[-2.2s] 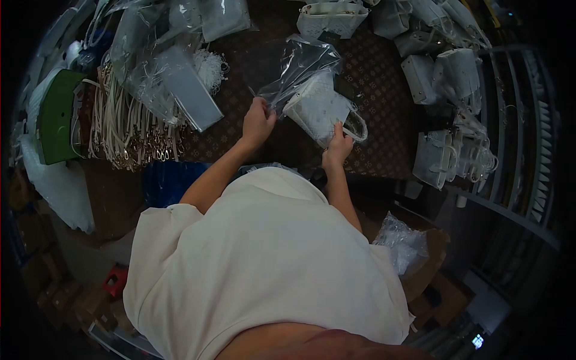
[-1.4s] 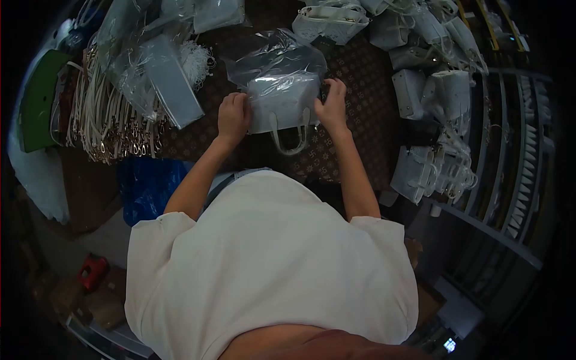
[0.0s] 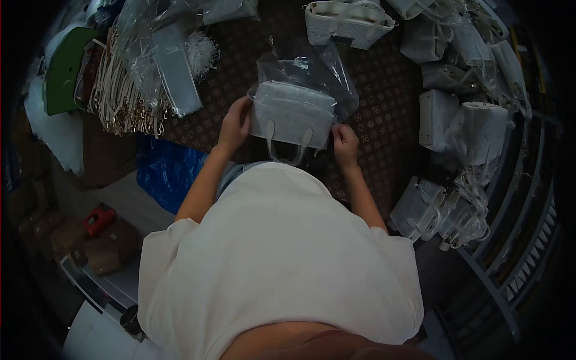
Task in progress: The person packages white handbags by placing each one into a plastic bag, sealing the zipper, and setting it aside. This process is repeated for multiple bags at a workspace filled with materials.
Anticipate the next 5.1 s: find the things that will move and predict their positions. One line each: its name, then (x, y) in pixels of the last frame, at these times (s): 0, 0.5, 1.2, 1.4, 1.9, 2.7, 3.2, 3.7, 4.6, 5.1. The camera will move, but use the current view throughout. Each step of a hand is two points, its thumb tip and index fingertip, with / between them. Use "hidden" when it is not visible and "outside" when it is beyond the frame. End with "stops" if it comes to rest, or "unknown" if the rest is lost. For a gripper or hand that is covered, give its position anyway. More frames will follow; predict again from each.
white handbag: (292, 117) (290, 131) (298, 135) (288, 153) (274, 156) (266, 148) (271, 151) (302, 162) (274, 153) (274, 152)
clear plastic zip bag: (304, 90) (295, 108) (298, 140) (294, 143) (277, 157) (261, 148) (265, 151) (307, 163) (275, 153) (275, 151)
left hand: (248, 116)/(249, 98) (239, 137)/(242, 136) (220, 103)/(226, 101) (235, 121)/(236, 113) (203, 129)/(212, 120) (331, 188)/(345, 173) (344, 185)/(347, 181) (259, 152)/(262, 147) (212, 130)/(215, 122) (228, 148)/(230, 143)
right hand: (335, 129)/(334, 129) (331, 159)/(331, 158) (379, 148)/(374, 157) (362, 158)/(365, 161) (360, 180)/(367, 165) (349, 185)/(354, 181) (353, 184)/(355, 181) (365, 176)/(366, 174) (363, 163)/(367, 155) (320, 170)/(329, 170)

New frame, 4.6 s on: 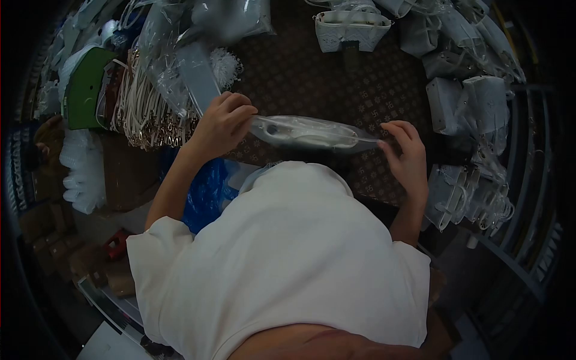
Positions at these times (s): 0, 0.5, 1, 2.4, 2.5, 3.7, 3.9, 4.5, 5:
clear plastic zip bag: hidden hidden hidden (191, 74) (191, 76) (278, 103) (280, 102) (274, 100) (293, 107)
left hand: (251, 120)/(254, 111) (266, 135)/(268, 129) (242, 135)/(242, 128) (202, 90)/(198, 91) (205, 91)/(202, 92) (296, 130)/(296, 111) (288, 129)/(287, 113) (249, 90)/(248, 89) (267, 108)/(265, 105)
right hand: (389, 136)/(391, 127) (352, 148)/(361, 146) (372, 144)/(389, 144) (372, 139)/(373, 140) (363, 132)/(363, 132) (310, 111)/(310, 114) (309, 117)/(311, 122) (304, 133)/(309, 136) (332, 96)/(343, 86)

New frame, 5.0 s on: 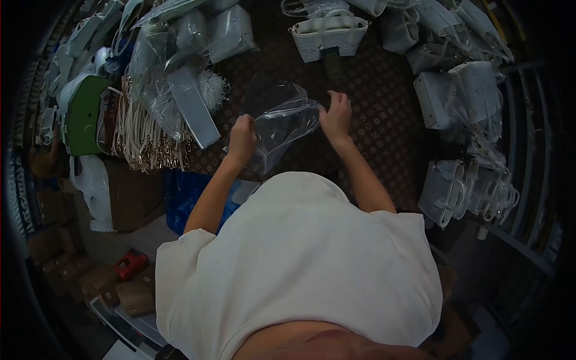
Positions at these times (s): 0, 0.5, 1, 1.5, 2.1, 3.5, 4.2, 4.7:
white handbag: (329, 38) (329, 38) (338, 51) (370, 136) (324, 126) (293, 132) (312, 117) (298, 116)
clear plastic zip bag: (279, 121) (276, 108) (278, 109) (286, 108) (287, 89) (274, 94) (309, 106) (300, 116)
left hand: (254, 125)/(252, 122) (235, 82)/(234, 82) (276, 117)/(273, 104) (277, 93)/(277, 84) (271, 133)/(269, 128) (256, 147)/(255, 143) (269, 141)/(266, 140) (236, 107)/(233, 107)
right hand: (316, 106)/(326, 94) (330, 75)/(329, 72) (356, 54)/(353, 49) (393, 151)/(388, 138) (348, 134)/(340, 125) (325, 105)/(321, 97) (366, 123)/(366, 119) (370, 107)/(369, 100)

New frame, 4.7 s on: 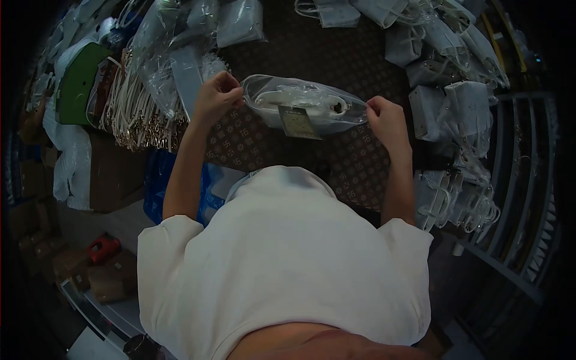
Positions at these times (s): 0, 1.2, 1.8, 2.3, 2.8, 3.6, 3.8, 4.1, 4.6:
white handbag: (301, 105) (288, 104) (302, 101) (297, 110) (287, 100) (304, 113) (300, 113) (301, 113) (306, 80)
clear plastic zip bag: (303, 105) (288, 104) (299, 95) (297, 106) (278, 98) (304, 110) (300, 111) (301, 112) (315, 68)
left hand: (241, 87)/(238, 87) (241, 108)/(243, 99) (237, 94)/(238, 80) (236, 79)/(240, 64) (355, 122)/(355, 118) (227, 95)/(226, 92) (222, 97)/(226, 91) (234, 103)/(230, 84) (284, 69)/(284, 53)
right hand: (370, 107)/(370, 101) (326, 104)/(329, 94) (369, 111)/(370, 105) (361, 118)/(362, 116) (363, 125)/(365, 123) (372, 117)/(372, 116) (372, 114)/(373, 114) (377, 114)/(377, 108) (358, 133)/(360, 128)

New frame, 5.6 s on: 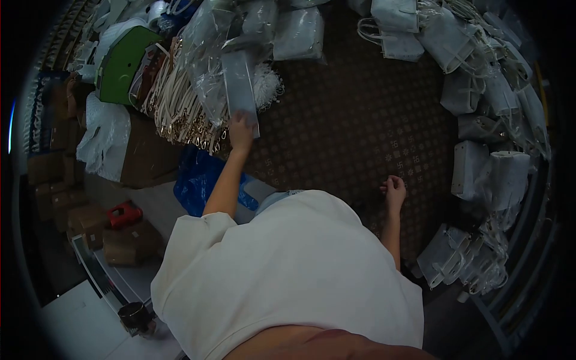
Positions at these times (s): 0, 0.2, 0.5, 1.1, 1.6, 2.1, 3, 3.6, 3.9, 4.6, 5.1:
folded stack of plastic bags: (240, 92) (241, 94) (240, 89) (283, 136) (331, 146) (352, 150) (366, 149) stops
clear plastic zip bag: hidden hidden hidden hidden hidden hidden (308, 117) (358, 122) (346, 106) (329, 167) (348, 136)
left hand: (252, 122)/(248, 115) (253, 120)/(249, 116) (258, 116)/(243, 108) (274, 165)/(271, 146) (286, 138)/(322, 139) (345, 164)/(325, 134) (320, 142)/(316, 130) (334, 132)/(342, 130) (301, 109)/(305, 104) (345, 172)/(349, 160) (332, 129)/(331, 129)
right hand: (389, 178)/(388, 175) (388, 176)/(388, 175) (374, 178)/(373, 176) (339, 164)/(335, 159) (340, 154)/(339, 145) (362, 159)/(366, 151) (389, 163)/(397, 161) (355, 146)/(348, 143) (378, 137)/(373, 134) (350, 167)/(351, 175) (342, 177)/(342, 181)

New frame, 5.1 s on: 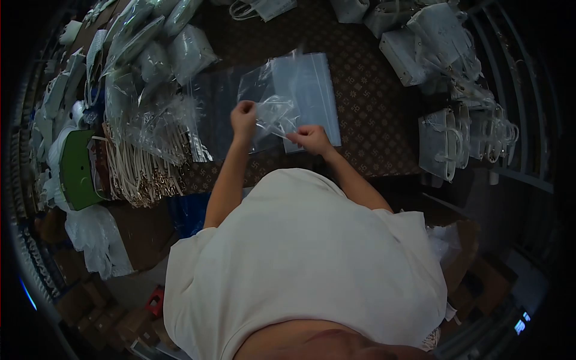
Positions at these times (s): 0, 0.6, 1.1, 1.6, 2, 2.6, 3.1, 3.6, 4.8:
clear plastic zip bag: (272, 101) (298, 114) (290, 103) (279, 104) (266, 108) (263, 101) (261, 96) (268, 96) (307, 113)
white handbag: (437, 143) (437, 143) (437, 143) (433, 138) (367, 141) (314, 118) (295, 121) (294, 128) (312, 133)
left hand: (255, 105)/(255, 106) (264, 116)/(264, 114) (258, 69)/(258, 70) (275, 91)/(271, 88) (276, 90)/(272, 90) (270, 138)/(264, 128) (256, 134)/(253, 129) (263, 147)/(257, 142) (278, 164)/(278, 162)
right hand: (289, 137)/(294, 141) (342, 103)/(351, 93) (454, 153)/(457, 148) (440, 155)/(442, 146) (388, 147)/(384, 143) (328, 126)/(327, 118) (287, 162)/(285, 167) (331, 85)/(330, 85) (359, 138)/(355, 135)

